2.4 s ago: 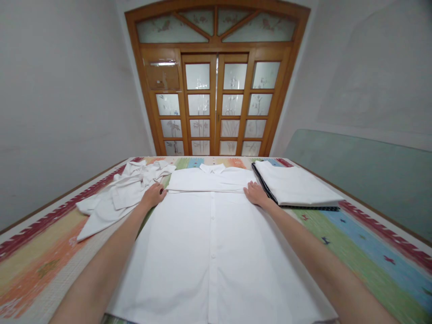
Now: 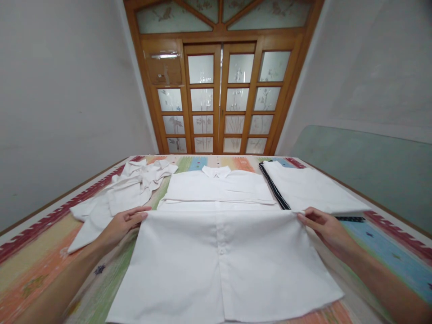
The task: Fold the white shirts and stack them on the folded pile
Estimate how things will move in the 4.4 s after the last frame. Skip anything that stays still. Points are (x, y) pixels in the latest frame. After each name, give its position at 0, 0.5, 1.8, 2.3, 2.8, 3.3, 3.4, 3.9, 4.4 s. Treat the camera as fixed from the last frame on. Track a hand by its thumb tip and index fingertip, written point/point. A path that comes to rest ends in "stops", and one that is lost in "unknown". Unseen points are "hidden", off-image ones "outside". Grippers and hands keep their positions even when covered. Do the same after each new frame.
white collared button-up shirt: (220, 238) (221, 233) (219, 239) (220, 242) (220, 243) (218, 212) stops
left hand: (151, 215)/(153, 210) (159, 208)/(154, 210) (158, 213)/(150, 218) (152, 222)/(140, 232) (149, 238)/(141, 238) (147, 196)/(142, 197) (155, 194)/(153, 192) (150, 229)/(146, 224) (154, 230)/(141, 238)
right hand: (298, 216)/(303, 220) (289, 209)/(288, 204) (283, 220)/(278, 216) (289, 221)/(290, 213) (301, 247)/(289, 237) (293, 197)/(288, 196) (279, 189)/(277, 187) (290, 225)/(289, 218) (289, 229)/(286, 220)

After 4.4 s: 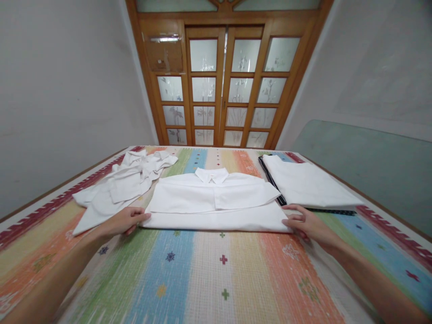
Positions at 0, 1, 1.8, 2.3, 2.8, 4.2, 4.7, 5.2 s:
left hand: (154, 216)/(141, 224) (145, 227)/(132, 239) (151, 219)/(149, 216) (153, 214)/(144, 222) unknown
right hand: (282, 219)/(280, 211) (289, 231)/(290, 227) (276, 228)/(268, 220) (266, 226)/(257, 212) (262, 201)/(261, 185) (263, 185)/(265, 180) stops

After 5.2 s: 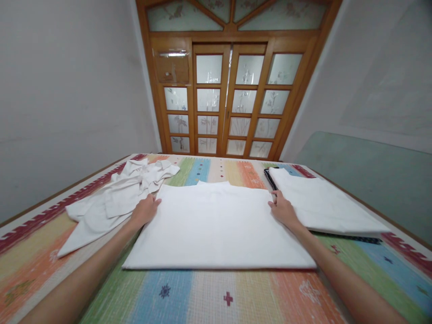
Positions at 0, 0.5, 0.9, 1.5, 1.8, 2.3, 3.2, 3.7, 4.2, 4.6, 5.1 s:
left hand: (158, 200)/(155, 202) (156, 204)/(154, 199) (181, 215)/(180, 211) (212, 212)/(210, 201) (200, 203)/(196, 194) (185, 200)/(181, 192) (180, 199)/(180, 192) stops
right hand: (271, 202)/(271, 194) (271, 205)/(272, 200) (257, 211)/(259, 205) (225, 216)/(224, 205) (249, 202)/(253, 195) (243, 206)/(251, 197) (204, 196)/(205, 188) (240, 195)/(243, 188) (245, 204)/(246, 195) (246, 215)/(252, 203) (238, 247)/(236, 226)

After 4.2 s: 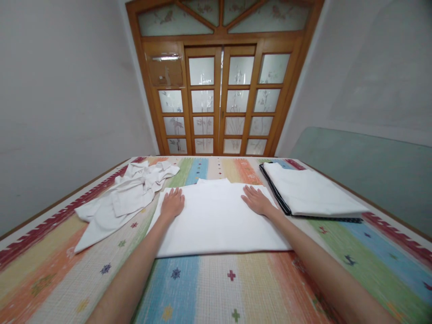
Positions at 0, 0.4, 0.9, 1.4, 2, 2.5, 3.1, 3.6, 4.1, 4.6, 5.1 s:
left hand: (182, 196)/(181, 190) (182, 197)/(181, 191) (182, 197)/(182, 191) (181, 197)/(180, 192) (180, 197)/(180, 192) (180, 197)/(180, 192) (181, 197)/(179, 192) (175, 212)/(173, 203) (163, 234)/(163, 219) (175, 243)/(170, 226) (220, 246)/(221, 225)
right hand: (242, 197)/(243, 189) (244, 206)/(249, 196) (238, 234)/(235, 216) (194, 239)/(195, 219) (195, 215)/(196, 203) (241, 201)/(244, 193) (254, 231)/(255, 214) (255, 231)/(253, 214) (261, 242)/(255, 223) (253, 270)/(239, 248) (219, 216)/(213, 207)

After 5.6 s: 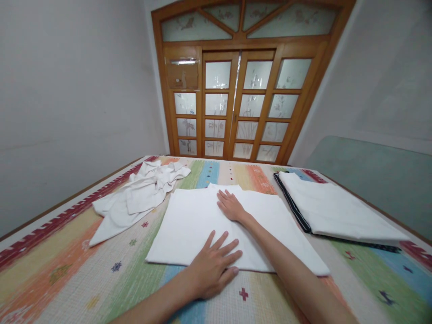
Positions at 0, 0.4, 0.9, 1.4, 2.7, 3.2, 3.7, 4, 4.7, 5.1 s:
white collared button-up shirt: (227, 228) (228, 229) (229, 231) (237, 243) (234, 248) (235, 249) (234, 247) (237, 241) (246, 255) (227, 252)
left hand: (236, 272)/(245, 254) (238, 270)/(241, 260) (231, 257)/(234, 249) (206, 230)/(206, 232) (207, 211)/(204, 203) (201, 207)/(198, 200) (200, 207)/(199, 200) (197, 202)/(197, 197) (189, 182)/(185, 184) (194, 207)/(190, 207)
right hand: (218, 203)/(217, 195) (218, 195)/(222, 186) (231, 197)/(239, 186) (250, 208)/(260, 191) (268, 221)/(262, 210) (274, 213)/(270, 201) (271, 215)/(269, 207) (280, 204)/(278, 203) (305, 191)/(303, 187) (263, 212)/(263, 213)

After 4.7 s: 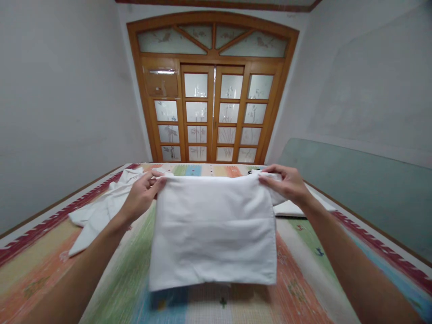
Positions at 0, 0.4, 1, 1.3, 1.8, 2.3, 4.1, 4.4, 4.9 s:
white collared button-up shirt: (215, 229) (208, 240) (209, 241) (209, 241) (209, 241) (209, 241) (224, 255) (223, 255) (237, 248)
left hand: (169, 179)/(167, 183) (178, 206)/(174, 207) (203, 215)/(204, 207) (203, 220)/(203, 209) (203, 220)/(203, 209) (200, 215)/(200, 206) unknown
right hand: (258, 179)/(259, 177) (237, 204)/(238, 204) (211, 219)/(211, 206) (226, 221)/(231, 206) (252, 223)/(249, 219) (205, 258)/(202, 234) (257, 250)/(249, 246) (256, 265)/(241, 242) (267, 243)/(259, 236)

